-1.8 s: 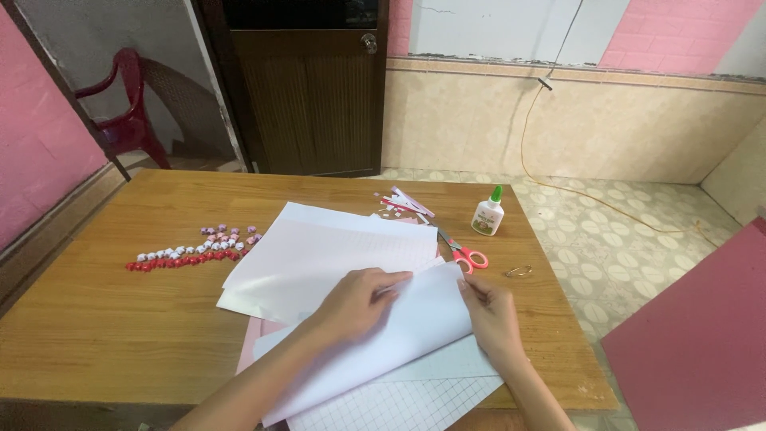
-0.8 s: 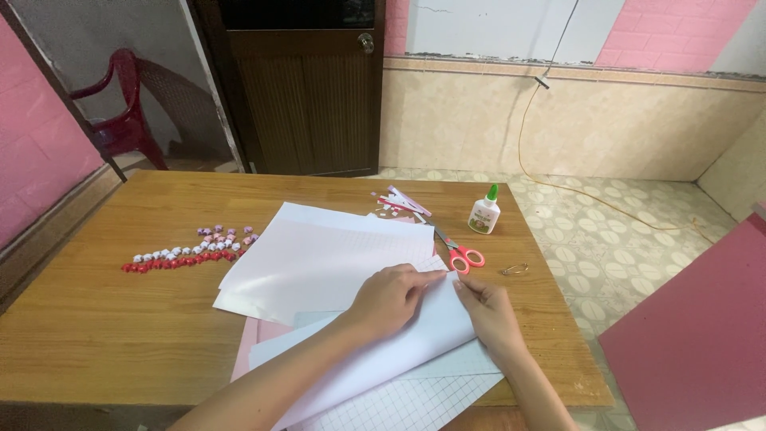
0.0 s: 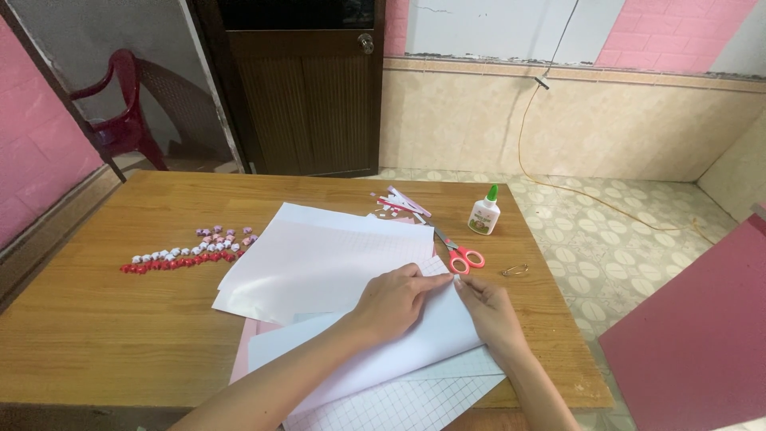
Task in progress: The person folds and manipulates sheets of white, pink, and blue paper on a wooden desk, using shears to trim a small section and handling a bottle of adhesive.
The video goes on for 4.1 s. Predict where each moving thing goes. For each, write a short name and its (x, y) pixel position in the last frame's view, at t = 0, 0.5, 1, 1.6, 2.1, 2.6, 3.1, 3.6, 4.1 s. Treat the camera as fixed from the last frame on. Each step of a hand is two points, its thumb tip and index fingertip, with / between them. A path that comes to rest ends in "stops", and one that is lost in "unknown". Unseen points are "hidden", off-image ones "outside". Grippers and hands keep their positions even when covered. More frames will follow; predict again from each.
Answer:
left hand: (421, 288)/(451, 278) (428, 285)/(456, 280) (422, 289)/(430, 286) (381, 307)/(394, 294) (375, 309)/(388, 298) (366, 311)/(378, 319) (369, 311)/(383, 303) (370, 306)/(373, 311) (355, 302)/(347, 322)
right hand: (456, 280)/(442, 288) (456, 285)/(437, 284) (459, 283)/(446, 287) (464, 281)/(450, 285) (466, 280)/(449, 283) (465, 280)/(452, 289) (392, 324)/(389, 296) (362, 351)/(378, 302) (361, 347)/(379, 304)

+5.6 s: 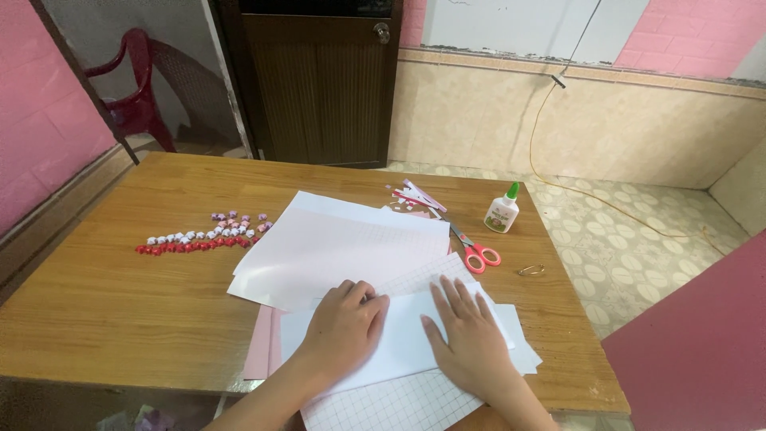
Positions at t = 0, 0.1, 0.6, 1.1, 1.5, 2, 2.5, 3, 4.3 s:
white paper sheet folded in half: (396, 338) (397, 338) (398, 340) (400, 340) (398, 338) (398, 337) (397, 341) (398, 341) (413, 342)
left hand: (376, 306)/(377, 313) (380, 305)/(379, 314) (378, 305)/(385, 305) (376, 304)/(382, 310) (381, 310)/(387, 305) (389, 345)/(362, 300) (325, 348)/(297, 292) (299, 333)/(297, 331) (321, 317)/(318, 310)
right hand: (425, 320)/(432, 284) (436, 317)/(440, 286) (447, 305)/(440, 290) (427, 316)/(424, 289) (394, 342)/(391, 301) (395, 342)/(389, 301) (395, 342)/(394, 302) (397, 344)/(400, 300) (368, 303)/(366, 308)

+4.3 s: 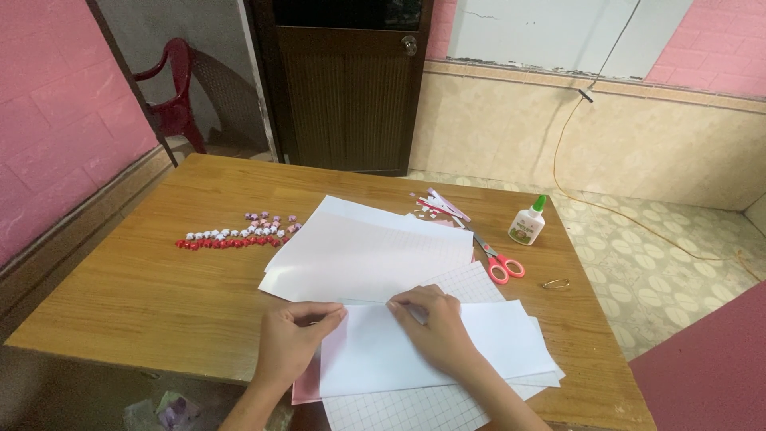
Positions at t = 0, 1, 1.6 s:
left hand: (345, 315)/(342, 309) (360, 300)/(360, 298) (365, 305)/(367, 298)

